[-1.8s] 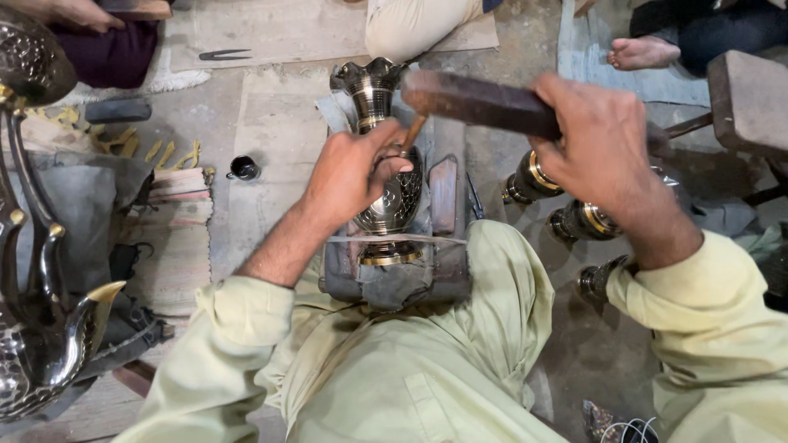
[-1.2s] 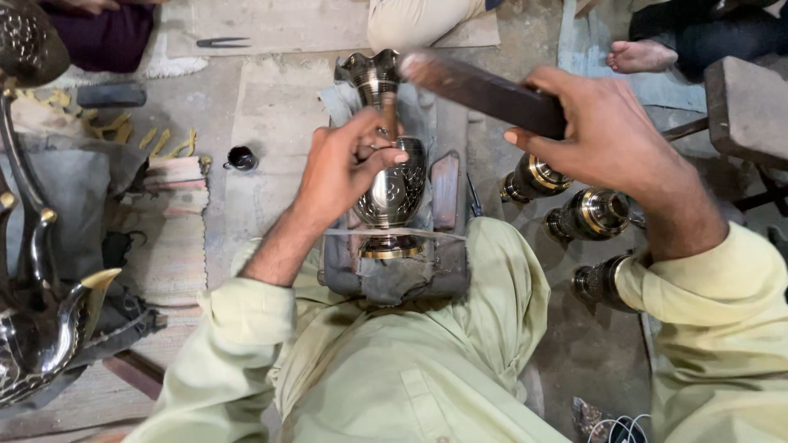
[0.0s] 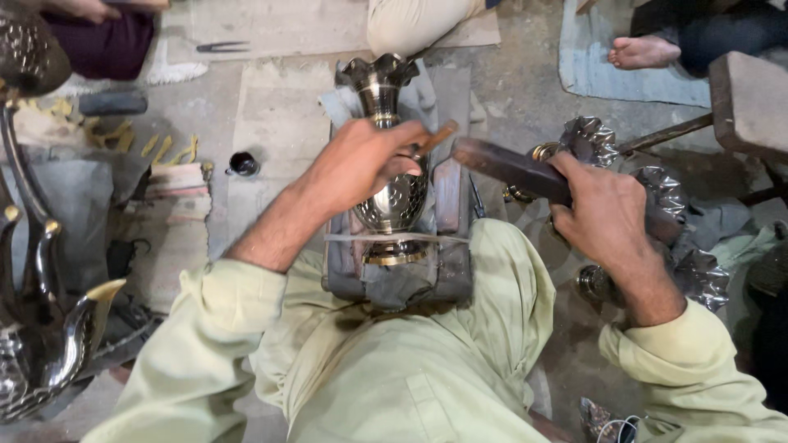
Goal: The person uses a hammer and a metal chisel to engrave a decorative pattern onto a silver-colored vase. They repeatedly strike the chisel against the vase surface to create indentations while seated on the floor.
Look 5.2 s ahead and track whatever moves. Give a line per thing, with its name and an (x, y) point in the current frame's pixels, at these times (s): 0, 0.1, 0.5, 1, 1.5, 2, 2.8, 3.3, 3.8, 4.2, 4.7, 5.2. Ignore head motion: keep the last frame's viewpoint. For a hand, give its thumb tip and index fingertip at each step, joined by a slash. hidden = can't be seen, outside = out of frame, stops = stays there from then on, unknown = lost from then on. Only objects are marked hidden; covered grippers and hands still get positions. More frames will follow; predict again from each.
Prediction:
wooden-handled engraving chisel: (430, 144) (420, 136) (411, 131) (388, 136) (418, 140) (429, 160) (409, 142) (374, 143) (390, 146) (396, 142) (420, 171) (391, 154)
dark wooden striking bar: (554, 185) (548, 168) (541, 111) (541, 78) (546, 115) (569, 148) (602, 101) (528, 79) (541, 80) (592, 49) (579, 126) (559, 103)
left hand: (420, 169)/(423, 138) (416, 162)/(415, 129) (406, 162)/(399, 130) (402, 160)/(384, 139) (410, 168)/(405, 141) (412, 175)/(423, 154) (397, 167)/(406, 137) (386, 165)/(368, 152) (389, 163)/(385, 141) (395, 168)/(391, 142) (379, 183)/(409, 172) (375, 173)/(390, 141)
right hand: (557, 200)/(554, 169) (546, 184)/(557, 154) (547, 131)/(545, 93) (525, 94)/(503, 54) (556, 140)/(559, 104) (559, 166)/(573, 139) (561, 130)/(587, 114) (515, 91)/(496, 65) (526, 106)/(505, 62) (545, 97)/(562, 51) (557, 144)/(576, 113) (553, 120)/(535, 90)

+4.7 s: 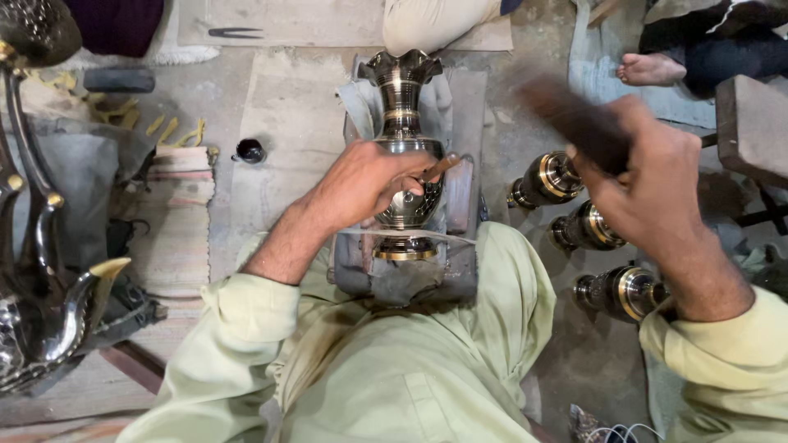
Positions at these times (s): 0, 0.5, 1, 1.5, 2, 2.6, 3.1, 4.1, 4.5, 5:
wooden-handled engraving chisel: (433, 171) (406, 153) (368, 154) (366, 159) (392, 159) (416, 172) (382, 154) (347, 172) (343, 179) (415, 226)
dark wooden striking bar: (597, 135) (581, 112) (485, 64) (453, 53) (559, 85) (570, 130) (571, 130) (424, 80) (440, 76) (475, 206)
left hand: (391, 181)/(423, 172) (388, 171)/(406, 140) (390, 168)/(375, 157) (388, 172)/(374, 160) (388, 172)/(394, 152) (384, 189)/(415, 163) (379, 172)/(384, 146) (376, 178)/(357, 170) (369, 179)/(352, 174) (432, 240)/(419, 237)
right hand: (574, 152)/(596, 123) (572, 128)/(558, 97) (481, 80)/(458, 51) (453, 66)/(426, 40) (545, 105)/(514, 70) (568, 157)/(569, 116) (569, 146)/(561, 107) (411, 95)/(374, 67) (408, 95)/(388, 71) (446, 248)/(459, 218)

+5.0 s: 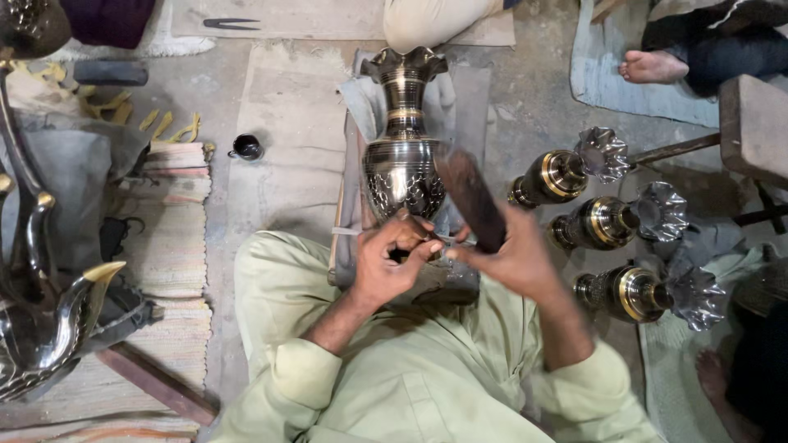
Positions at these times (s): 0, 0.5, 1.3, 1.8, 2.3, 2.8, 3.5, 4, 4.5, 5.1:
wooden-handled engraving chisel: (416, 229) (425, 237) (379, 181) (472, 189) (474, 201) (474, 202) (435, 171) (462, 175) (476, 203) (478, 199)
dark wooden striking bar: (477, 209) (453, 233) (473, 250) (491, 261) (535, 249) (528, 250) (568, 185) (581, 183) (545, 245) (510, 264)
left hand: (433, 242)/(420, 239) (443, 249)/(433, 238) (391, 203)/(393, 175) (452, 207)/(478, 180) (448, 214)/(468, 197) (446, 209)/(465, 197) (434, 188)/(435, 164) (439, 191)/(455, 171) (451, 214)/(472, 197) (457, 210)/(484, 192)
right hand: (447, 251)/(461, 221) (440, 257)/(456, 245) (445, 266)/(457, 254) (473, 277)/(477, 251) (512, 259)/(538, 247) (517, 267)/(537, 242) (547, 199)/(568, 167) (571, 200)/(589, 169) (532, 253)/(553, 236) (503, 283)/(517, 267)

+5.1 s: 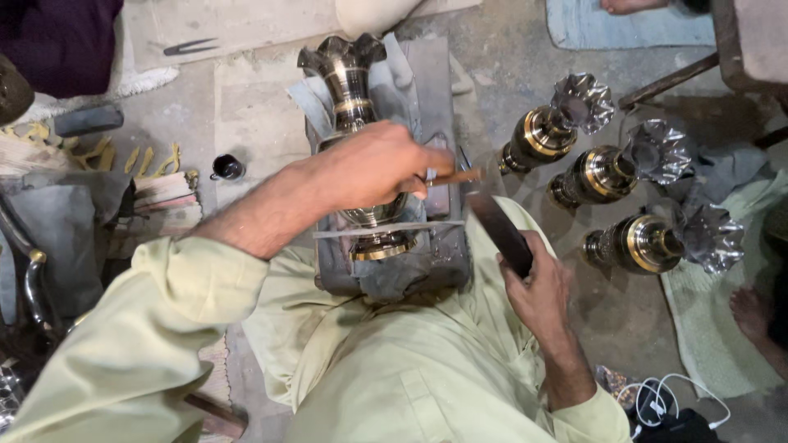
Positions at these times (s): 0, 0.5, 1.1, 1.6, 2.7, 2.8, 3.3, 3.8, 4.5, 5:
wooden-handled engraving chisel: (446, 180) (358, 205) (324, 177) (409, 180) (344, 168) (340, 171) (364, 174) (374, 172) (414, 183) (425, 165)
dark wooden striking bar: (505, 236) (437, 213) (446, 216) (502, 191) (501, 167) (495, 160) (485, 114) (528, 99) (546, 157) (589, 158)
left hand: (427, 195)/(451, 171) (384, 210)/(369, 201) (345, 191)/(336, 171) (388, 194)/(407, 172) (364, 178)/(344, 169) (362, 179)/(343, 172) (369, 187)/(360, 168) (360, 185)/(369, 162) (386, 191)/(406, 178) (410, 187)/(419, 155)
right hand: (500, 257)/(513, 239) (420, 242)/(435, 220) (422, 251)/(445, 233) (489, 226)/(504, 200) (514, 189)/(501, 148) (501, 173)/(485, 136) (466, 129)/(421, 91) (527, 129)/(504, 87) (548, 174)/(552, 141) (537, 172)/(565, 149)

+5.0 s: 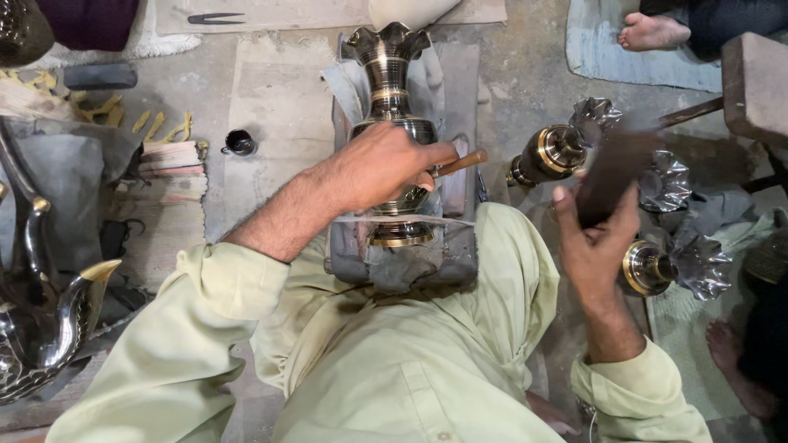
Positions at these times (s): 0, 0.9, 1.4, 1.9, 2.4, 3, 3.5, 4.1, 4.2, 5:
wooden-handled engraving chisel: (453, 166) (422, 159) (385, 161) (392, 161) (432, 159) (444, 174) (437, 132) (462, 161) (463, 161) (414, 144)
dark wooden striking bar: (609, 182) (572, 126) (538, 107) (563, 90) (594, 133) (592, 145) (522, 224) (562, 181) (551, 188) (576, 118)
left hand: (435, 185)/(448, 156) (412, 175)/(412, 155) (405, 169)/(383, 169) (402, 175)/(395, 159) (421, 175)/(425, 155) (409, 193)/(438, 170) (436, 164)/(441, 128) (438, 173)/(465, 149) (440, 179)/(463, 150) (420, 172)/(405, 151)
right hand: (558, 189)/(587, 171) (559, 159)/(570, 125) (537, 128)/(538, 83) (564, 113)/(583, 77) (579, 150)/(571, 110) (568, 183)/(572, 147) (510, 236)/(502, 216) (549, 212)/(569, 183) (556, 207)/(574, 175) (551, 129)/(552, 86)

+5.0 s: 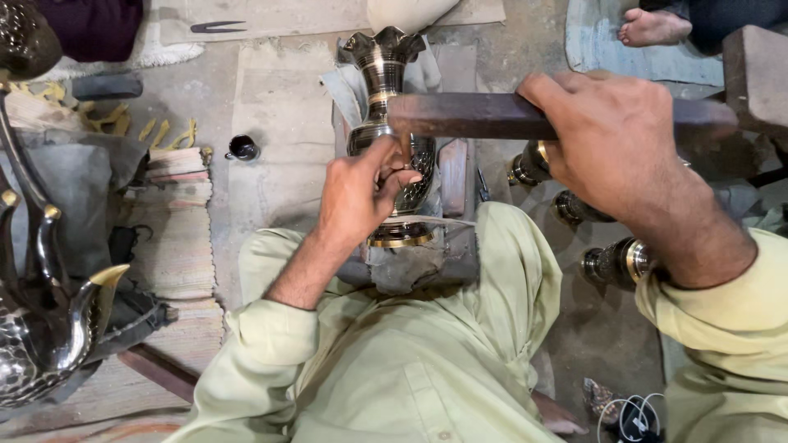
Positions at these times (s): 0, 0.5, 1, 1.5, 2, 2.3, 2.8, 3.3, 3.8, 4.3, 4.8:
wooden-handled engraving chisel: (405, 153) (381, 162) (394, 163) (420, 153) (437, 132) (452, 148) (444, 137) (405, 140) (365, 152) (385, 152) (341, 114)
dark wooden striking bar: (560, 118) (542, 76) (576, 53) (626, 69) (544, 147) (612, 132) (546, 139) (526, 89) (528, 95) (554, 94) (521, 108)
left hand: (413, 180)/(396, 160) (400, 169)/(374, 173) (394, 171)/(389, 160) (410, 171)/(417, 142) (434, 163)/(434, 128) (434, 173)/(449, 140) (426, 167)/(436, 131) (401, 165)/(400, 136) (388, 163)/(369, 163) (401, 166)/(381, 161) (377, 138)/(358, 115)
right hand: (537, 130)/(534, 88) (539, 96)/(552, 59) (555, 90)/(569, 31) (574, 112)/(599, 69) (532, 191)/(541, 163) (556, 166)/(583, 141) (555, 157)/(567, 130) (538, 111)/(540, 73) (522, 109)/(503, 74) (531, 94)/(506, 73) (523, 150)/(534, 109)

